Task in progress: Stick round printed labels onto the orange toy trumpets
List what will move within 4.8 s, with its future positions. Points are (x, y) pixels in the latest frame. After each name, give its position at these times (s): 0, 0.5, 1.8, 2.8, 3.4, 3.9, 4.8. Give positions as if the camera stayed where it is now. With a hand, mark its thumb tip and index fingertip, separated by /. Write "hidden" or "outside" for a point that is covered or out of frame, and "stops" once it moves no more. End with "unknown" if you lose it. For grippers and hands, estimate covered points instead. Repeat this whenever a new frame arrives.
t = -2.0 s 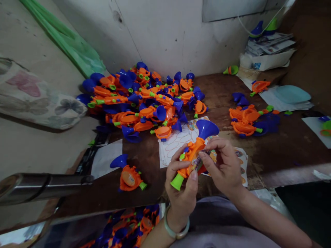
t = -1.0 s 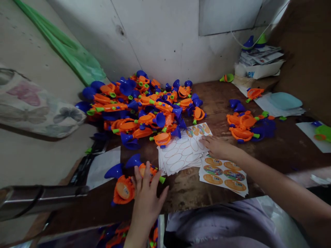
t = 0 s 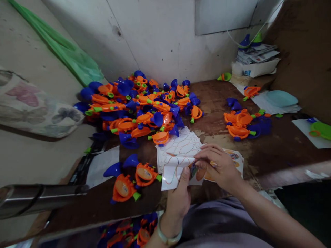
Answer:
orange toy trumpet: (160, 137) (160, 137) (160, 137) (156, 133) (176, 154) (188, 165) (189, 162)
sheet of oval labels: (182, 171) (182, 162) (179, 162) (186, 142) stops
orange oval label: (201, 173) (201, 173) (197, 173) (189, 197) (196, 164) (187, 171) (190, 168)
multicoloured oval label: (192, 172) (190, 171) (199, 148) (189, 179) (203, 128) (207, 134) (206, 136)
left hand: (188, 166)/(183, 155) (179, 158)/(177, 151) (179, 157)/(173, 148) (169, 139)/(164, 128) (171, 157)/(168, 146) (184, 180)/(176, 153) (186, 175)/(180, 164)
right hand: (194, 161)/(193, 161) (201, 160)/(189, 158) (204, 159)/(202, 159) (202, 183)/(204, 176) (200, 159)/(212, 134) (196, 170)/(216, 139) (196, 168)/(212, 140)

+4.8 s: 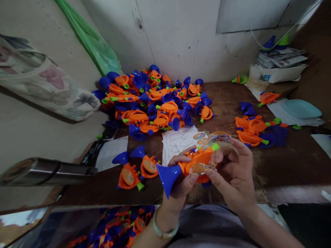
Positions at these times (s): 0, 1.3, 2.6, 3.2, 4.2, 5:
orange toy trumpet: (199, 163) (199, 163) (196, 159) (189, 163) stops
multicoloured oval label: (220, 138) (217, 138) (212, 132) (205, 179) (200, 164) (195, 165)
left hand: (195, 175)/(188, 163) (195, 172)/(189, 164) (189, 167)/(184, 153) (193, 171)/(185, 150) (193, 170)/(188, 153) (192, 171)/(186, 158)
right hand: (205, 169)/(227, 143) (205, 169)/(224, 141) (208, 149)/(217, 133) (204, 163)/(211, 163) (198, 164)/(209, 161) (200, 154)/(203, 156)

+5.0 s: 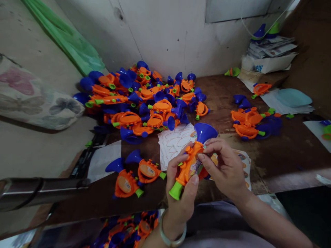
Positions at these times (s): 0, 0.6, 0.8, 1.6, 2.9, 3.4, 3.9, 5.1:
orange toy trumpet: (190, 163) (190, 163) (151, 171) (128, 173) stops
orange toy trumpet: (156, 121) (156, 121) (156, 121) (156, 121) (156, 121) (156, 121) (156, 121) (149, 121)
sheet of oval labels: (188, 139) (188, 139) (188, 139) (199, 175) (206, 169) (208, 177) (213, 179) (188, 151)
multicoloured oval label: (195, 166) (198, 161) (158, 168) hidden hidden hidden hidden hidden
orange oval label: hidden hidden hidden (202, 162) (202, 162) (203, 169) (205, 168) (218, 142)
multicoloured oval label: hidden hidden hidden (196, 151) hidden hidden hidden (238, 141)
left hand: (192, 173)/(185, 159) (193, 172)/(186, 157) (158, 176)/(151, 165) (190, 147)/(192, 139) (200, 145)/(194, 142) (206, 156)/(201, 153) (212, 150)/(203, 149) (158, 122)/(163, 121)
right hand: (200, 153)/(203, 156) (190, 155)/(212, 123) (200, 137)/(208, 120) (209, 149)/(208, 141) (213, 159)/(217, 139) (214, 165)/(206, 159) (216, 162)/(214, 157) (223, 167)/(245, 150)

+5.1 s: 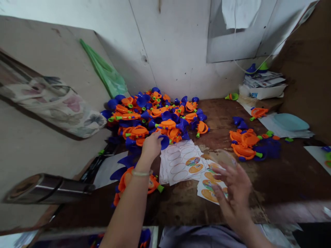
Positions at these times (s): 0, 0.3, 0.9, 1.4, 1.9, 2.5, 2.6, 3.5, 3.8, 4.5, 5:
orange toy trumpet: (154, 136) (207, 176) (205, 166) (190, 169) (189, 177) (188, 177) (189, 177) (190, 175) (189, 175) (186, 173) (203, 158)
orange oval label: (211, 158) (210, 145) (222, 139) (223, 143) (201, 184) (196, 182) (196, 182) (196, 181) (196, 180) (193, 180) (205, 164)
multicoloured oval label: (227, 158) (223, 142) (237, 138) (249, 138) (209, 144) (206, 145) (207, 144) (206, 148) (204, 147) (216, 138) (224, 132)
left hand: (162, 137)/(166, 136) (186, 205)/(202, 217) (215, 235)/(194, 175) (181, 175)/(178, 161) (188, 186)/(186, 161) (199, 196)/(189, 168) (198, 194)/(189, 169) (196, 189)/(189, 168) (194, 185)/(189, 168) (192, 185)/(185, 169) (194, 183)/(193, 164)
right hand: (215, 184)/(233, 167) (215, 162)/(225, 146) (214, 162)/(237, 144) (221, 164)/(247, 147) (205, 172)/(218, 152) (200, 173)/(215, 153) (200, 173)/(215, 154) (201, 174)/(214, 154) (200, 174)/(213, 154) (199, 168)/(216, 149) (208, 159)/(228, 142)

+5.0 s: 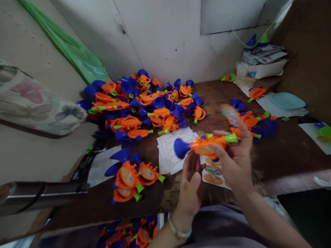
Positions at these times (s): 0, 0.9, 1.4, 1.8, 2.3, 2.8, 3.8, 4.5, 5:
orange toy trumpet: (208, 145) (191, 163) (192, 163) (192, 162) (191, 161) (190, 161) (146, 168) (162, 158) (162, 158)
sheet of oval labels: (178, 157) (178, 157) (178, 157) (178, 157) (178, 157) (178, 157) (185, 153) (185, 149) (195, 180)
orange oval label: (208, 150) hidden hidden hidden hidden hidden hidden hidden (162, 161)
multicoloured oval label: (231, 114) (196, 167) (197, 167) (197, 166) (196, 164) (195, 166) hidden hidden hidden
multicoloured oval label: hidden hidden hidden hidden hidden hidden (193, 150) (193, 150) (201, 171)
left hand: (198, 171)/(194, 152) (197, 179)/(187, 150) (200, 177)/(190, 149) (199, 175)/(191, 149) (194, 170)/(189, 150) (192, 171)/(187, 151) (151, 181)/(158, 163) (192, 165)/(191, 146) (194, 145)/(194, 138)
right hand: (212, 146)/(233, 125) (198, 159)/(205, 157) (198, 157)/(206, 157) (198, 158)/(205, 156) (198, 155)/(203, 156) (196, 154)/(199, 156) (198, 157)/(199, 146) (202, 147)/(200, 144) (206, 162)/(200, 161)

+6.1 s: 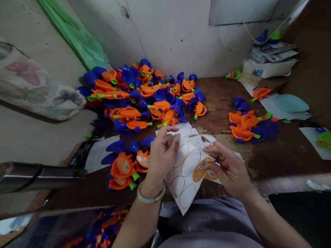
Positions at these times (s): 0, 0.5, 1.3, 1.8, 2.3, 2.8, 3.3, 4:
sheet of oval labels: (188, 174) (191, 167) (198, 164) (198, 161) (199, 160) (202, 162) (198, 155) (182, 146)
multicoloured oval label: (207, 141) (211, 156) (216, 142) (217, 144) (233, 153) (232, 142) (230, 149) hidden
orange oval label: (202, 169) (202, 169) (202, 169) (202, 169) (202, 169) (209, 165) (211, 157) (211, 167)
left hand: (181, 135)/(179, 133) (191, 137)/(187, 133) (198, 128)/(193, 127) (199, 128)/(193, 128) (196, 126)/(191, 125) (200, 128)/(193, 128) (193, 122)/(191, 122) (192, 158)/(199, 147)
right hand: (205, 163)/(206, 146) (212, 163)/(220, 151) (215, 157)/(225, 141) (215, 157)/(225, 146) (225, 159)/(222, 162) (223, 155)/(236, 143) (225, 159)/(222, 160) (228, 160)/(239, 152)

